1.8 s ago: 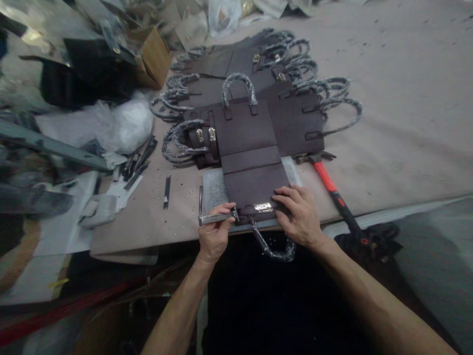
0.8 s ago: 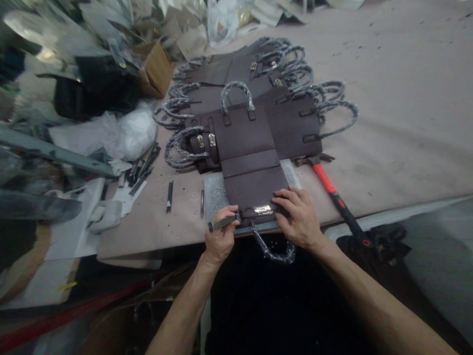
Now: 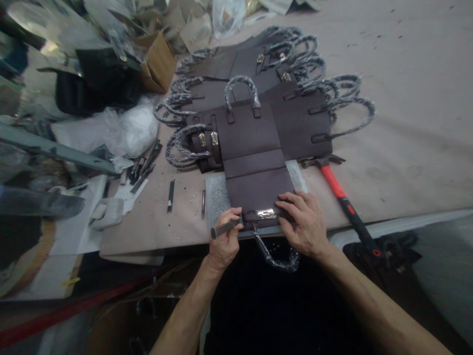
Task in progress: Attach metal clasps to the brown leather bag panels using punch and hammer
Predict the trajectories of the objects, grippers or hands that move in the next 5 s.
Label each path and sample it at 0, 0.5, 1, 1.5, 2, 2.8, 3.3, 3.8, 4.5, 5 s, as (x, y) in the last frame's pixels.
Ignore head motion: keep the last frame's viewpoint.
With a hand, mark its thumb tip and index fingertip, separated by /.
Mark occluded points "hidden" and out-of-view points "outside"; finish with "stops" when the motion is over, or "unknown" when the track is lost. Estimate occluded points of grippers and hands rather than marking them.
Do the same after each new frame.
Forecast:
claw hammer with red and black handle: (341, 196) (341, 196) (342, 198) (339, 200) (340, 201) (347, 206) (352, 210) (348, 209) stops
two-pronged metal punch: (226, 227) (238, 218) (239, 215) (234, 212) (238, 213) (244, 214) (243, 214) (241, 217) (262, 200) (265, 210)
left hand: (239, 222)/(239, 219) (244, 217)/(247, 216) (245, 218)/(247, 216) (242, 216)/(245, 215) (244, 218)/(247, 216) (244, 219)/(249, 217) (244, 219)/(248, 215) (246, 219)/(247, 214) (280, 205)/(278, 202) (283, 212)/(281, 209)
right hand: (281, 218)/(275, 204) (282, 218)/(277, 204) (343, 210)/(345, 200) (341, 210)/(341, 201) (335, 209)/(333, 207) unknown

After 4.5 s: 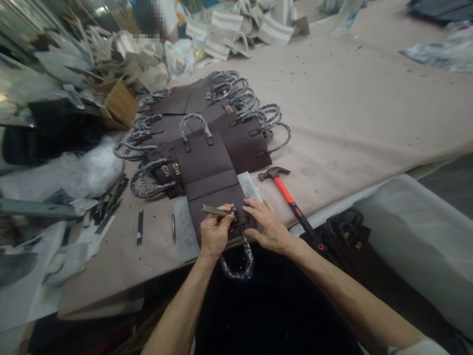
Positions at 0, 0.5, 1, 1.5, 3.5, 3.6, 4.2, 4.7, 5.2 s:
claw hammer with red and black handle: (292, 203) (292, 203) (292, 203) (292, 203) hidden (321, 222) (296, 192) (301, 199) (301, 199)
two-pronged metal punch: (218, 211) (220, 220) (224, 226) (226, 232) (245, 213) (246, 214) (245, 213) (176, 201) (153, 226)
left hand: (233, 212)/(232, 209) (236, 217)/(235, 215) (240, 221)/(240, 220) (238, 223)/(241, 221) (245, 221)/(248, 220) (245, 221)/(248, 221) (245, 221)/(248, 220) (184, 201)/(188, 204) (168, 240)/(166, 236)
right hand: (247, 228)/(241, 208) (254, 226)/(246, 218) (254, 227)/(249, 224) (254, 227)/(250, 224) unknown

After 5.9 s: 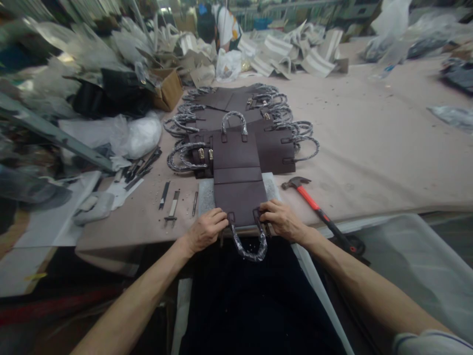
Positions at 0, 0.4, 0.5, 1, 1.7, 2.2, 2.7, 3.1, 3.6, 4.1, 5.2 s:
flat dark metal chisel: (164, 195) (164, 195) (164, 195) (164, 195) (158, 188) (24, 266) (102, 267) (220, 207) (230, 211) (234, 211) (242, 207)
left hand: (220, 223)/(229, 225) (224, 226)/(235, 220) (225, 225)/(236, 220) (215, 215)/(223, 210) (166, 193)/(161, 195) (33, 254)/(33, 258) (123, 257)/(118, 254) (229, 208)/(228, 207) (239, 213)/(240, 209) (241, 213)/(242, 210) (244, 212)/(247, 209)
right hand: (268, 219)/(260, 222) (268, 223)/(255, 214) (269, 221)/(256, 212) stops

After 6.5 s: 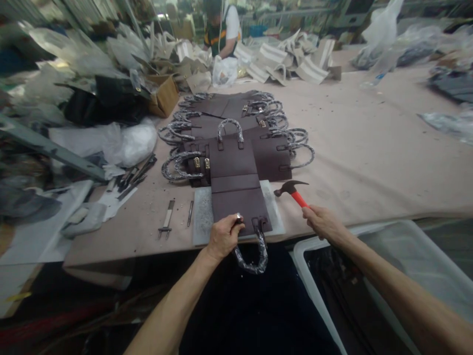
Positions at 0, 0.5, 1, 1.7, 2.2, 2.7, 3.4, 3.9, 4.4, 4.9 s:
claw hammer with red and black handle: (307, 209) (310, 215) (310, 215) (310, 215) (310, 215) (310, 215) (309, 219) (314, 221) (308, 237) (305, 209)
flat dark metal chisel: (239, 219) (238, 219) (221, 216) (235, 219) (235, 219) (243, 219) stops
left hand: (241, 224)/(243, 220) (241, 223)/(243, 221) (230, 217)/(228, 214) (241, 221)/(242, 218) (241, 222)/(242, 219) (245, 221)/(248, 219) stops
right hand: (305, 208)/(305, 219) (253, 230)/(251, 218) (253, 231)/(251, 218) (253, 231)/(251, 218) (253, 231)/(251, 218) (254, 230)/(252, 218) (309, 224)/(311, 224) (304, 225)/(314, 236) (299, 238)/(312, 246) (299, 207)/(300, 209)

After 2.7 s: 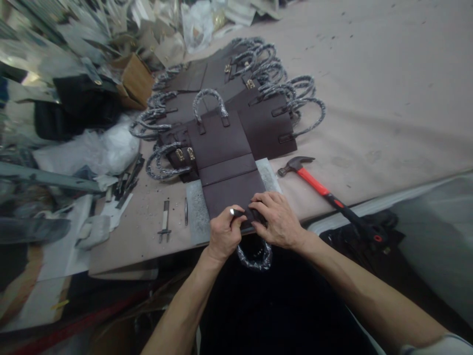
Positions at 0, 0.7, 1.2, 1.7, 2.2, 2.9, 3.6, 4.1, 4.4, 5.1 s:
claw hammer with red and black handle: (324, 192) (322, 197) (318, 219) (315, 234) (316, 187) (320, 189) stops
flat dark metal chisel: (236, 213) (239, 210) (241, 211) (240, 212) (238, 210) (163, 204) (168, 209) (171, 212) stops
thin round metal punch: (186, 211) (186, 211) (186, 211) (186, 211) (186, 211) (186, 211) (185, 203) (216, 202) (230, 207) (234, 213)
left hand: (240, 215)/(243, 212) (241, 214)/(244, 211) (242, 215)/(245, 212) (242, 215)/(245, 212) (242, 215)/(244, 211) (171, 206)/(172, 207) (186, 209)/(186, 210) (221, 205)/(214, 192) (233, 207)/(233, 207) (236, 213)/(242, 213)
right hand: (253, 221)/(249, 209) (323, 203)/(326, 204) (303, 226)/(321, 237) (303, 236)/(323, 243) (308, 186)/(310, 187) (252, 218)/(244, 198) (251, 215)/(244, 197) (252, 218)/(244, 198) (252, 218)/(243, 199) (279, 195)/(275, 182)

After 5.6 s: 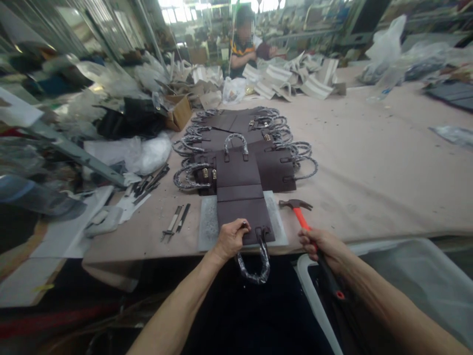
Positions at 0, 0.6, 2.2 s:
claw hammer with red and black handle: (307, 231) (321, 232) (313, 227)
thin round metal punch: (244, 227) (245, 226) (195, 200)
left hand: (245, 228)/(250, 230) (246, 229)/(250, 230) (196, 204)/(195, 204)
right hand: (298, 225)/(301, 235) (302, 230)/(303, 243) (255, 237)/(253, 215)

